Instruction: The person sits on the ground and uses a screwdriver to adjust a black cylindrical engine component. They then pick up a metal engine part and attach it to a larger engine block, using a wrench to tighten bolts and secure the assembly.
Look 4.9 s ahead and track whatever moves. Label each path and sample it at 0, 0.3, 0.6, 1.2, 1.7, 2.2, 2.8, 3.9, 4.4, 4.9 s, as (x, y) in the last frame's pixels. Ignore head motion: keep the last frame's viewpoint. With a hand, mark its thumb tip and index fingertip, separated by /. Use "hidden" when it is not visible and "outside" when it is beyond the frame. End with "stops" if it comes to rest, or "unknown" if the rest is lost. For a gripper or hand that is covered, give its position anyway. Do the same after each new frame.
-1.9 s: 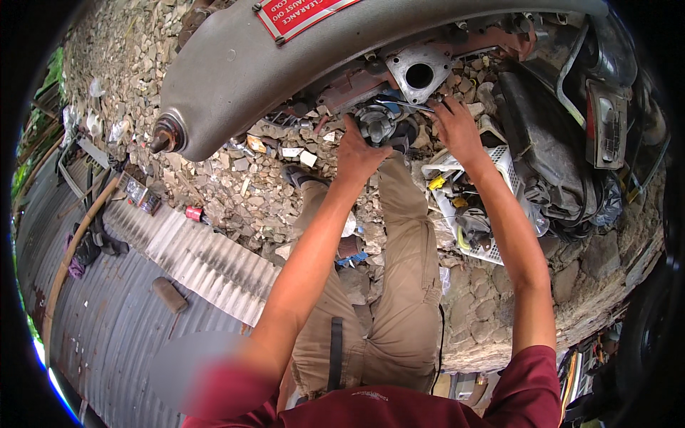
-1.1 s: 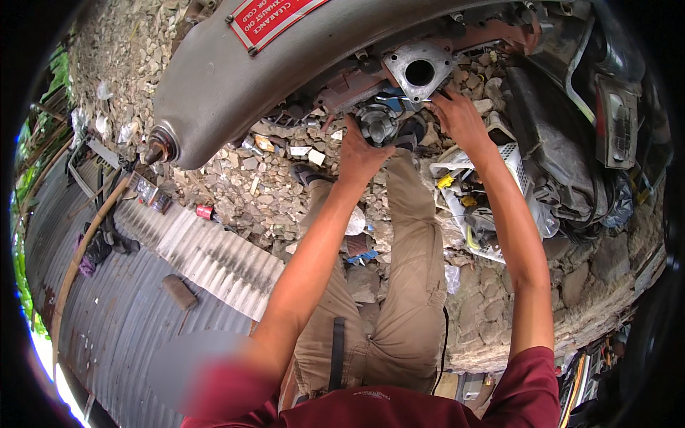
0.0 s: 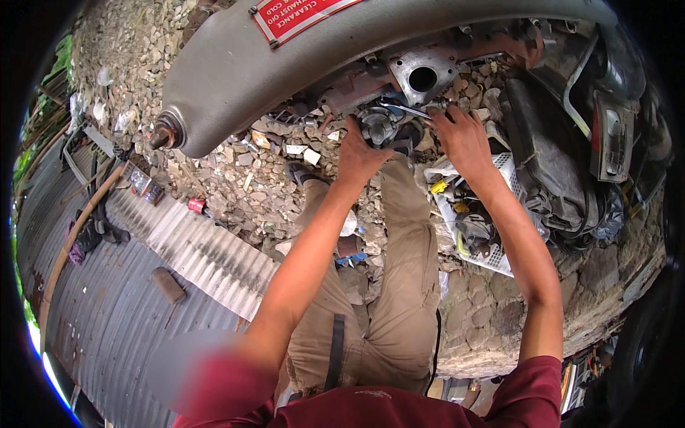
silver open-ended wrench: (411, 111) (409, 110) (408, 109) (407, 110) (408, 109) (420, 125) (411, 122) (423, 110) (443, 149) (357, 181)
left hand: (390, 151)/(349, 117) (392, 152)/(352, 118) (391, 151)/(349, 115) (390, 151)/(349, 113) (389, 150)/(350, 114) (393, 152)/(354, 117) (392, 150)/(357, 117) (390, 148)/(349, 113) (389, 151)/(359, 117) (353, 171)/(354, 168)
right hand: (440, 127)/(434, 113) (439, 126)/(430, 109) (437, 126)/(431, 110) (438, 125)/(434, 114) (433, 123)/(436, 117) (433, 139)/(439, 138) (428, 133)/(438, 141) (437, 125)/(437, 115) (444, 166)/(445, 170) (348, 209)/(356, 199)

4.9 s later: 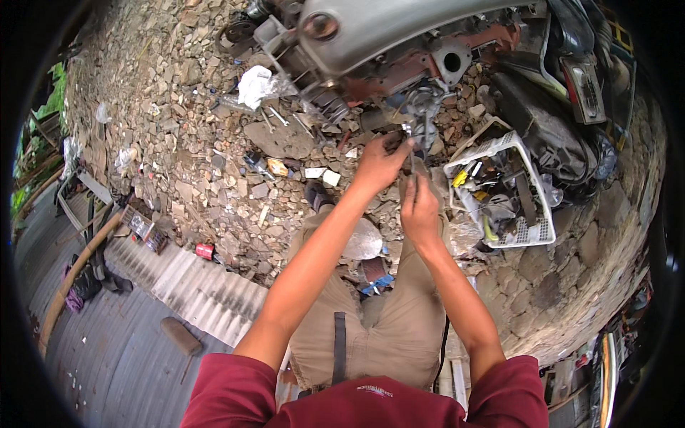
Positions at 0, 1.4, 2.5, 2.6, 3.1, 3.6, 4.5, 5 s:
silver open-ended wrench: (412, 156) (400, 89) (395, 81) (397, 80) (398, 80) (353, 98) (350, 101) (356, 103)
left hand: (412, 142)/(407, 145) (404, 90)/(402, 81) (401, 88)/(395, 79) (403, 87)/(397, 79) (401, 88)/(394, 81) (356, 103)/(349, 89) (354, 106)/(349, 93) (359, 108)/(353, 96)
right hand: (409, 182)/(411, 176) (425, 70)/(439, 59) (422, 71)/(437, 59) (424, 70)/(439, 59) (421, 71)/(436, 60) (421, 106)/(426, 97) (410, 86)/(415, 82) (411, 85)/(416, 81)

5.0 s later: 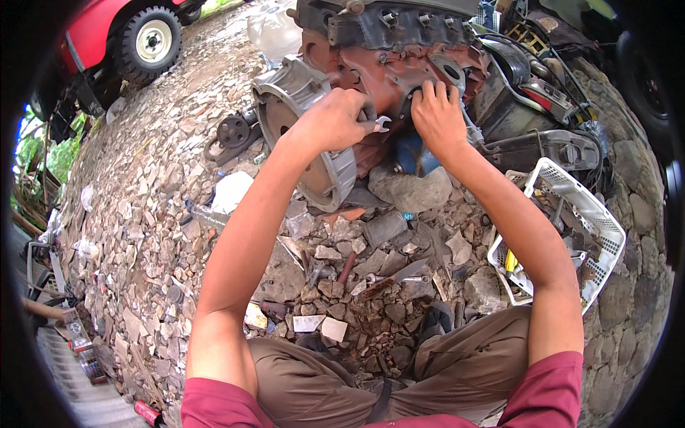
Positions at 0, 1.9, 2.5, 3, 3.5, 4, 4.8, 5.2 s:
silver open-ended wrench: (369, 125) (362, 129) (363, 129) (399, 134) (409, 120) stops
left hand: (375, 127)/(363, 119) (369, 131)/(358, 120) (368, 132)/(359, 123) (403, 139)/(398, 134) (412, 122)/(404, 119) (407, 124)/(400, 121) (411, 120)/(405, 118) (410, 118)/(402, 117)
right hand: (423, 107)/(426, 102) (422, 107)/(426, 100) (421, 106)/(425, 99) (452, 72)/(461, 71) (432, 78)/(439, 84) (432, 82)/(437, 86) (527, 92)/(514, 94) (403, 196)/(412, 181)

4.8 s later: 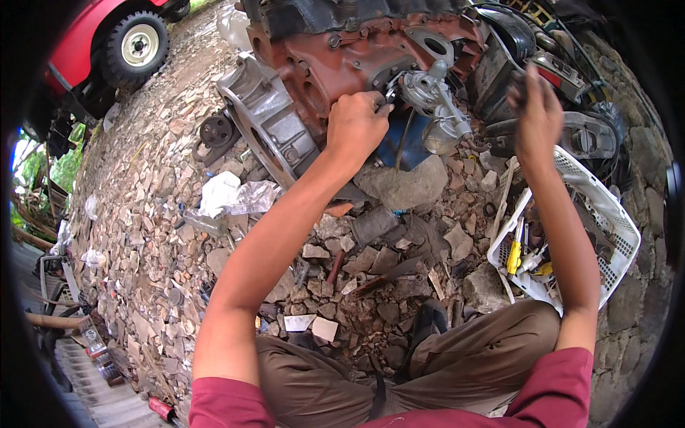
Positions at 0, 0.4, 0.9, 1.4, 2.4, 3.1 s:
silver open-ended wrench: (383, 104) (385, 103) (389, 103) (378, 114) (369, 118) (381, 115)
left hand: (389, 107)/(383, 105) (388, 105)/(379, 104) (390, 105)/(382, 101) (305, 84)/(303, 72) (292, 99)/(268, 74) (292, 99)/(270, 75)
right hand: (531, 69)/(516, 70) (384, 197)/(396, 177) (368, 138)/(369, 152) (360, 130)/(357, 144) (348, 126)/(357, 142) (368, 123)/(375, 134)

